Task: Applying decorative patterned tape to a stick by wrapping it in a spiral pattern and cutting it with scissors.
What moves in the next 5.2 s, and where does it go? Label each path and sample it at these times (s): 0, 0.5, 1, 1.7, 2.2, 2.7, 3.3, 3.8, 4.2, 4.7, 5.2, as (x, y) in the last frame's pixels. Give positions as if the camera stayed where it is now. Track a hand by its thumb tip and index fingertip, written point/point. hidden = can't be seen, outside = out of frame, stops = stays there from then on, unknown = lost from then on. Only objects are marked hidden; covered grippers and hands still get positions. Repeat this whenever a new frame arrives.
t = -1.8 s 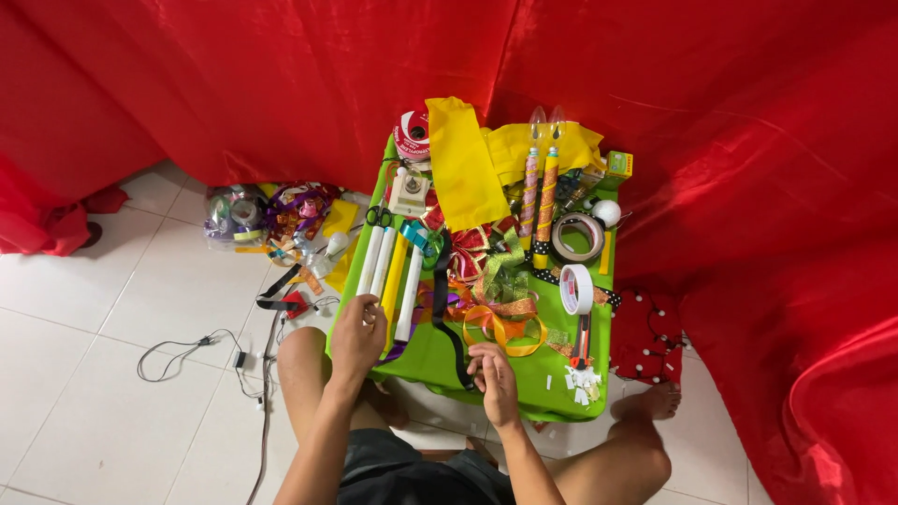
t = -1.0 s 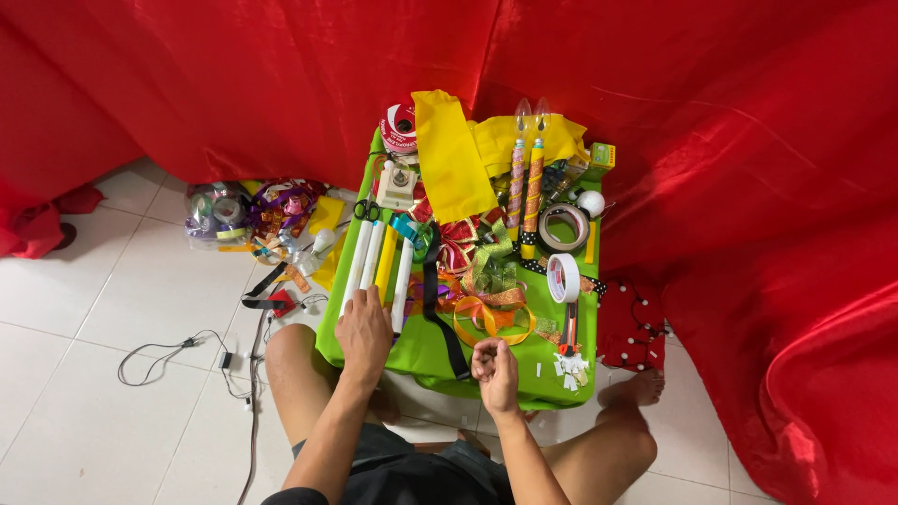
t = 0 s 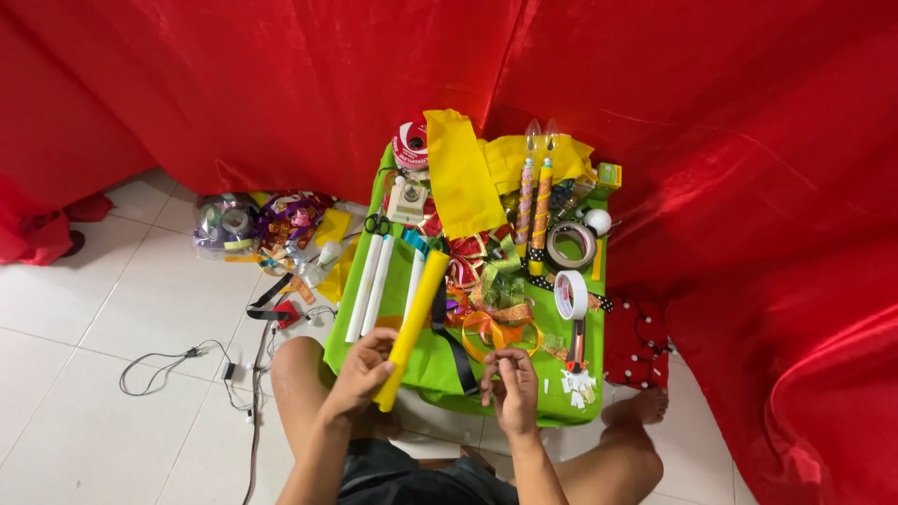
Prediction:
yellow wrapped stick: (413, 328) (490, 395) (496, 376) (494, 379) (499, 386) (501, 383) (505, 390) (502, 401) (504, 402) (496, 394) (497, 394)
left hand: (393, 369)/(401, 340) (423, 391)/(453, 377) (436, 383)/(418, 353) (437, 378)/(436, 370) (457, 395)/(449, 385) (455, 388)/(445, 377) (453, 412)/(454, 401) (462, 436)/(468, 426) (462, 443)/(469, 431) (463, 417)/(453, 405) (467, 412)/(465, 403)
right hand: (502, 364)/(498, 355) (525, 394)/(522, 379) (535, 382)/(527, 370) (531, 389)/(526, 376) (536, 390)/(528, 380) (533, 390)/(525, 382) (540, 387)/(528, 384) (534, 387)/(520, 388) (530, 389)/(517, 390) stops

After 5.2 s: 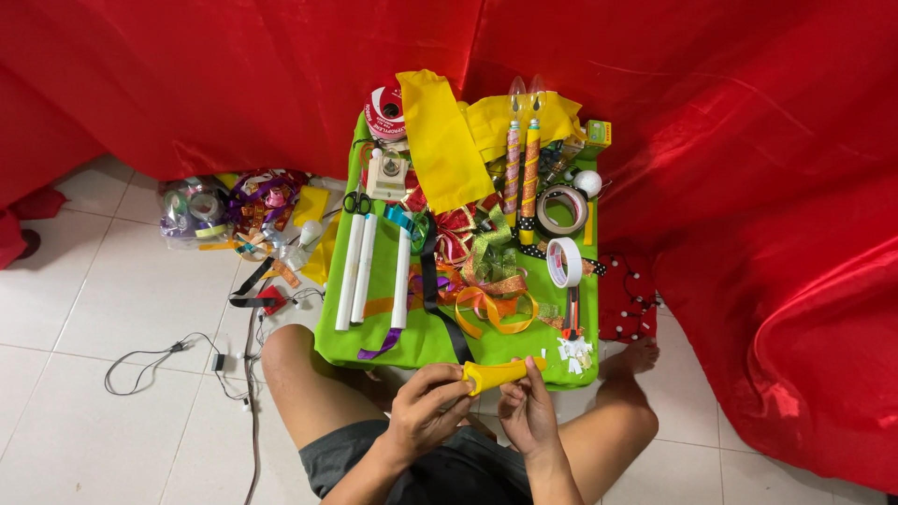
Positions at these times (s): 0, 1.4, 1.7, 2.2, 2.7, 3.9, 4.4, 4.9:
yellow wrapped stick: (502, 373) (489, 374) (485, 376) (465, 384) (478, 383) (488, 389) (485, 382) (477, 384)
left hand: (474, 394)/(471, 386) (424, 356)/(425, 332) (416, 354)/(421, 336) (435, 373)/(432, 345) (472, 388)/(470, 361) (460, 371)/(457, 350) (454, 366)/(449, 346) (444, 354)/(447, 339)
right hand: (532, 363)/(515, 361) (518, 398)/(526, 380) (513, 402)/(521, 382) (528, 412)/(539, 363) (476, 388)/(479, 375) (459, 387)/(463, 363) (466, 388)/(451, 357) (467, 385)/(456, 361)

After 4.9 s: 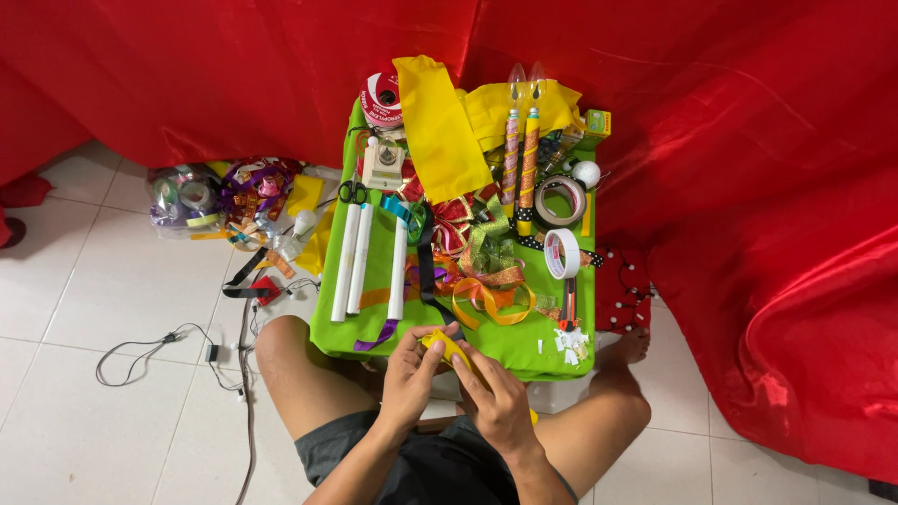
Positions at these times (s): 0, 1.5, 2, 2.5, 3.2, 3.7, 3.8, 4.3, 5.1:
yellow wrapped stick: (474, 376) (479, 373) (479, 376) (479, 377) (479, 378) (481, 377) (481, 377) (501, 367) (479, 394)
left hand: (440, 347)/(444, 331) (458, 365)/(455, 351) (457, 376)/(453, 363) (458, 379)/(460, 364) (461, 383)/(461, 368) (459, 378)/(461, 368) (457, 382)/(461, 369) (451, 367)/(451, 339) (452, 419)/(485, 363)
right hand: (464, 378)/(453, 354) (471, 391)/(464, 359) (470, 396)/(462, 367) (471, 396)/(463, 367) (470, 396)/(466, 370) (472, 394)/(465, 364) (468, 396)/(463, 366) (492, 380)/(510, 350) (484, 413)/(489, 376)

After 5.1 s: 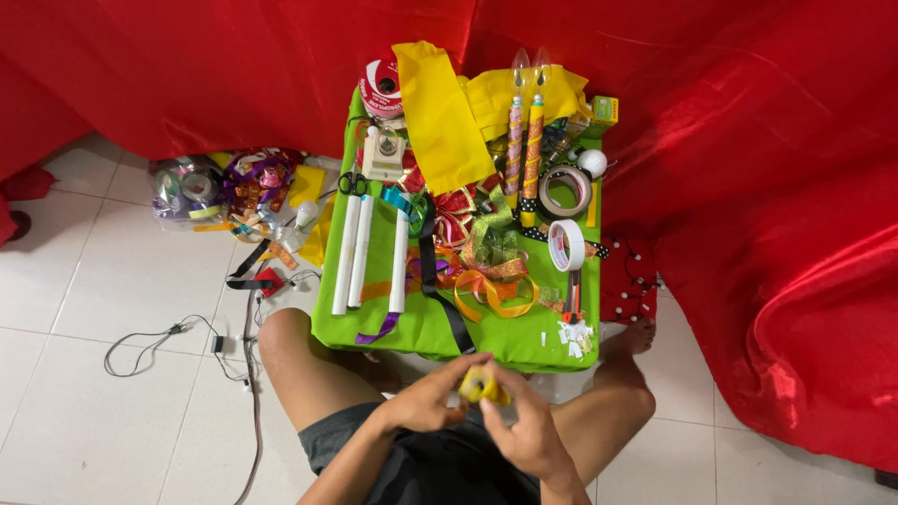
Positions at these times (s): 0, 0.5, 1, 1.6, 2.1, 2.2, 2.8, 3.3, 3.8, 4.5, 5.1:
yellow wrapped stick: (481, 387) (438, 377) (407, 352) (405, 367) (430, 368) (436, 373) (431, 380) (431, 384) (433, 382) stops
black polka-dot ribbon: (428, 279) (428, 279) (429, 277) (452, 297) (452, 303) (440, 317) (452, 326) stops
left hand: (454, 413)/(487, 356) (445, 351)/(461, 361) (407, 342)/(420, 342) (402, 329)/(424, 337) (447, 359)/(450, 339) (457, 364)/(452, 341) (451, 371)/(453, 352) (458, 364)/(451, 356) (459, 363)/(451, 358) (452, 356)/(451, 361) (451, 356)/(449, 360)
right hand: (485, 406)/(491, 369) (453, 404)/(439, 392) (462, 340)/(470, 323) (481, 366)/(471, 352) (480, 356)/(482, 353) (478, 356)/(482, 346) (466, 356)/(468, 348) (460, 353)/(465, 348) (462, 358)/(475, 334) (461, 357)/(470, 347) (459, 356)/(470, 346)

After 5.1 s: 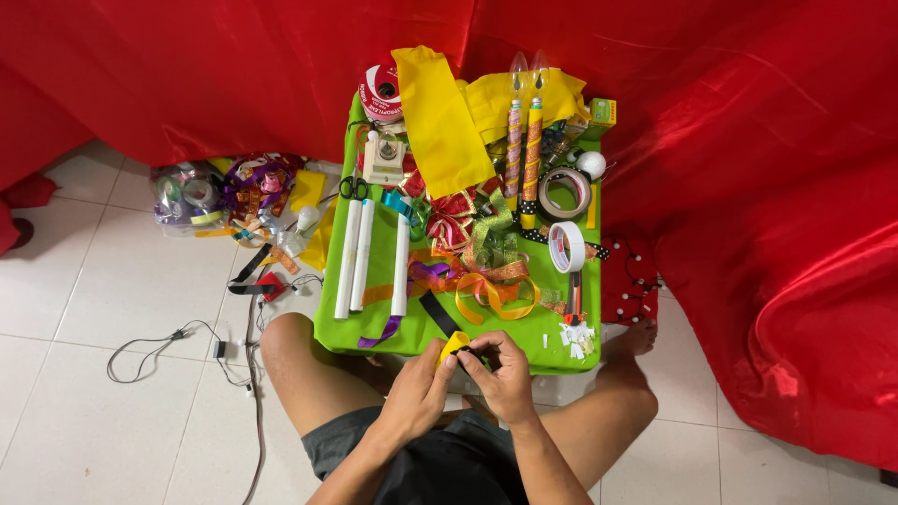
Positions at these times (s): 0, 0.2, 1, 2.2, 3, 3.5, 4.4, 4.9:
yellow wrapped stick: (439, 382) (441, 380) (452, 365) (443, 383) (443, 379) (448, 378) (450, 370) (452, 380)
black polka-dot ribbon: (450, 330) (451, 330) (450, 328) (476, 338) stops
left hand: (453, 360)/(451, 365) (452, 359)/(448, 369) (460, 360)/(465, 356) (457, 365)/(464, 349) (447, 354)/(460, 342) stops
right hand: (461, 360)/(472, 350) (460, 360)/(472, 350) (460, 357)/(451, 343) (477, 348)/(477, 348) (476, 345)/(477, 347) (474, 345)/(475, 347) (479, 353)/(481, 355) (477, 346)/(477, 349)

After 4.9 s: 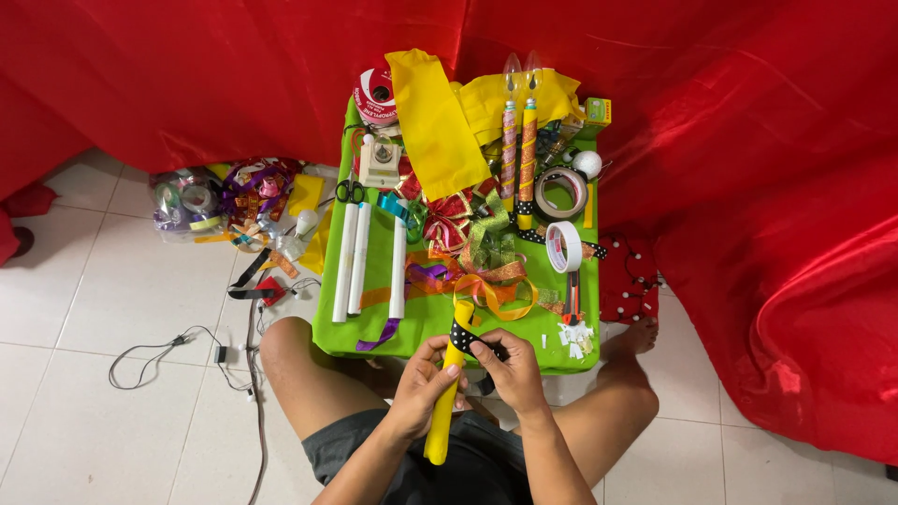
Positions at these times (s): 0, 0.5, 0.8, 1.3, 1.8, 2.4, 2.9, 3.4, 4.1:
yellow wrapped stick: (449, 382) (450, 381) (448, 374) (446, 366) (448, 375) (448, 375) (446, 373) (448, 367) (454, 362)
left hand: (458, 370)/(456, 340) (464, 371)/(466, 345) (460, 363)/(458, 334) (460, 362)/(453, 331) (457, 366)/(459, 341) (455, 363)/(462, 347) (449, 355)/(456, 335) stops

